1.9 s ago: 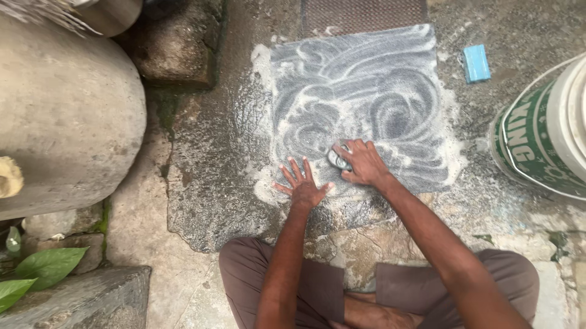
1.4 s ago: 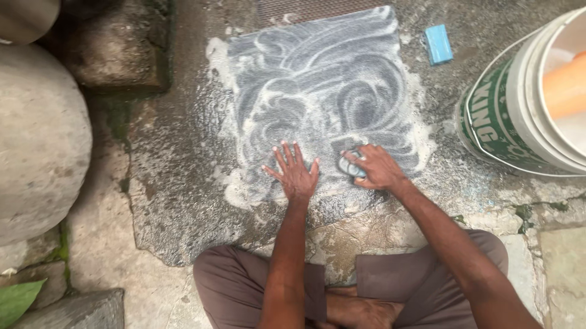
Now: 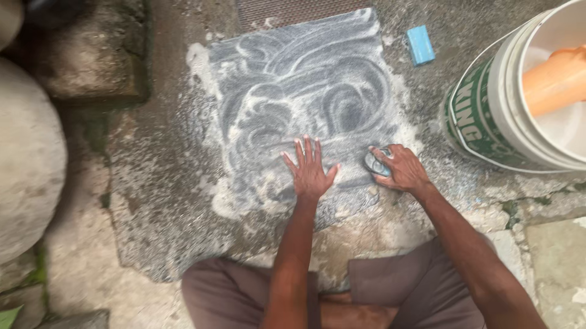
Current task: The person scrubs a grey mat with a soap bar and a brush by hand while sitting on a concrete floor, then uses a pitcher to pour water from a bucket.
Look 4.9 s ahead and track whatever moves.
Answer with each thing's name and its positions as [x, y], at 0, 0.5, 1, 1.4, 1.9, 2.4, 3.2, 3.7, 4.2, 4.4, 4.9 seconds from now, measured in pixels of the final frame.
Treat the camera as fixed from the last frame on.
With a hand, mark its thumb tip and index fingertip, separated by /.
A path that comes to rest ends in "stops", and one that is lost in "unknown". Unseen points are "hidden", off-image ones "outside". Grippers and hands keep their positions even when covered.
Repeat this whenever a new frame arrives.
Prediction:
small blue and grey scrub brush: [380, 162] [371, 88] [375, 130] [353, 97] [349, 132] [340, 122] [328, 149] [305, 46] [322, 49] [308, 10] [362, 85]
left hand: [337, 162]/[312, 138] [340, 166]/[318, 139] [341, 166]/[318, 139] [339, 164]/[317, 137] [324, 128]/[309, 102] [310, 120]/[303, 98] [299, 119]/[291, 100] stops
right hand: [374, 176]/[370, 146] [369, 110]/[367, 79] [371, 143]/[365, 121] [351, 113]/[349, 84] [351, 137]/[340, 117] [339, 135]/[330, 114] [329, 155]/[315, 140] [308, 65]/[301, 40] [326, 62]/[318, 40] [307, 29]/outside [360, 92]/[354, 78]

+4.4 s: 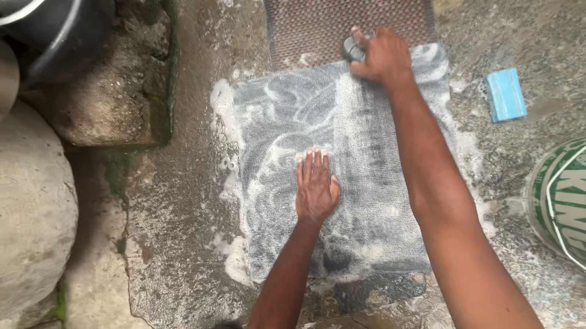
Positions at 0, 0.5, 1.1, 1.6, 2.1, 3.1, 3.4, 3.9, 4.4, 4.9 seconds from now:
small blue and grey scrub brush: [357, 49] [415, 150] [428, 153] [433, 28] [410, 214] [339, 50] [344, 135] [320, 62] [368, 53] [426, 34]
left hand: [332, 177]/[323, 153] [336, 178]/[327, 154] [337, 178]/[328, 153] [338, 176]/[328, 153] [339, 175]/[329, 150] [333, 172]/[326, 148] [337, 174]/[324, 148] [339, 172]/[324, 149] stops
right hand: [354, 71]/[355, 35] [412, 158]/[406, 139] [425, 166]/[422, 130] [419, 48]/[438, 20] [405, 219]/[398, 196] [341, 74]/[343, 48] [340, 133]/[333, 118] [320, 83]/[324, 54] [351, 63]/[375, 45] [401, 52]/[426, 33]

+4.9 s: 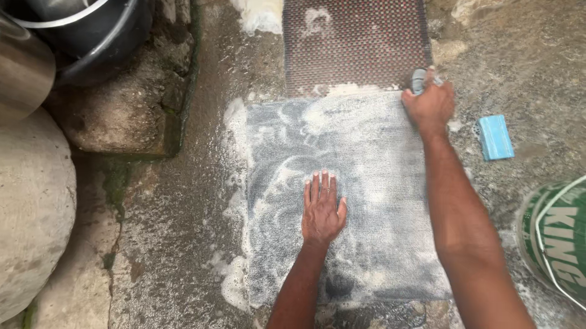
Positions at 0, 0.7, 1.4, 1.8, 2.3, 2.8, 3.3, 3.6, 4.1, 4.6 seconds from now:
small blue and grey scrub brush: [423, 82] [369, 156] [343, 126] [355, 250] [361, 181] [354, 233] [372, 251] [372, 291] [371, 281] [425, 280]
left hand: [343, 199]/[331, 176] [338, 199]/[331, 175] [330, 196]/[318, 171] [330, 199]/[322, 175] [331, 236]/[325, 211] [329, 235]/[326, 212] [321, 238]/[329, 213] [344, 238]/[332, 215] [348, 239]/[332, 214] [356, 243]/[343, 214]
right hand: [401, 96]/[423, 81] [370, 148]/[376, 156] [340, 150]/[339, 123] [351, 267]/[339, 231] [354, 196]/[358, 175] [350, 244]/[358, 226] [365, 274]/[357, 243] [368, 302]/[368, 272] [367, 295]/[377, 261] [415, 289]/[428, 259]

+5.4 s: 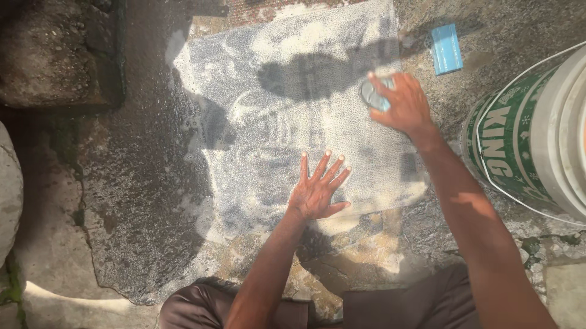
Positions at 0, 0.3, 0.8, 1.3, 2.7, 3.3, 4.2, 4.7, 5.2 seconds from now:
small blue and grey scrub brush: [377, 94] [392, 172] [357, 61] [304, 39] [371, 40] [298, 16] outside [364, 133] [387, 80]
left hand: [350, 205]/[349, 169] [351, 206]/[351, 169] [349, 203]/[347, 167] [348, 202]/[346, 167] [301, 135]/[283, 106] [301, 134]/[282, 107] [304, 131]/[285, 105] stops
right hand: [374, 114]/[372, 84] [389, 189]/[374, 161] [351, 79]/[355, 48] [305, 61]/[295, 34] [363, 63]/[371, 30] [299, 34]/[304, 3] [363, 24]/outside [366, 148]/[351, 121] [384, 99]/[384, 69]

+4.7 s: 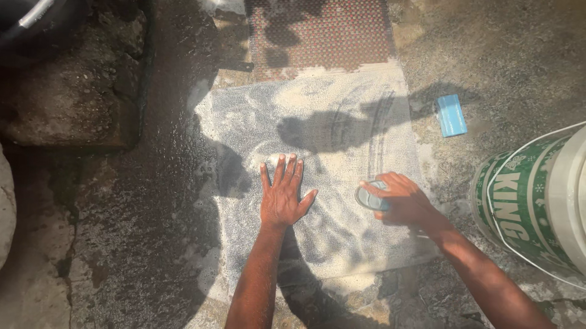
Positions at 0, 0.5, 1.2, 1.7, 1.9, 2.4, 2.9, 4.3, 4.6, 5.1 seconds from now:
small blue and grey scrub brush: [375, 195] [398, 146] [392, 123] [345, 197] [350, 108] [313, 266] [291, 133] [327, 166] [330, 172] [338, 243]
left hand: [317, 190]/[299, 161] [317, 194]/[300, 165] [319, 197]/[302, 167] [311, 190]/[299, 165] [305, 185]/[298, 163] [283, 211]/[274, 186] [262, 222]/[255, 197] [262, 216]/[256, 194] stops
right hand: [377, 210]/[362, 182] [394, 163]/[394, 135] [382, 142]/[387, 114] [343, 213]/[334, 184] [343, 126]/[352, 96] [312, 279]/[296, 249] [286, 151]/[289, 123] [322, 187]/[322, 163] [323, 186]/[326, 159] [328, 256]/[335, 224]

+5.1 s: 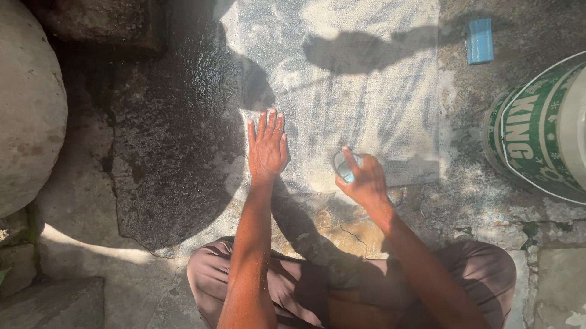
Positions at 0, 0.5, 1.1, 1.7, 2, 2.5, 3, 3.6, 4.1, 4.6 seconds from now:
small blue and grey scrub brush: [348, 166] [323, 163] [377, 163] [257, 178] [233, 171] [235, 161] [242, 103] [231, 50] [222, 74] [261, 122]
left hand: [282, 135]/[278, 114] [282, 137]/[278, 116] [279, 134]/[275, 112] [229, 155]/[218, 137] [214, 155]/[203, 134] [220, 151]/[213, 134] [251, 153]/[232, 146] [264, 160]/[246, 140] [277, 157]/[245, 139] [274, 154]/[254, 135]
right hand: [338, 178]/[347, 149] [315, 171]/[336, 148] [363, 163]/[391, 151] [263, 189]/[237, 168] [237, 184]/[222, 153] [237, 172]/[221, 142] [244, 121]/[240, 91] [240, 73]/[227, 45] [229, 93]/[221, 67] [262, 137]/[242, 110]

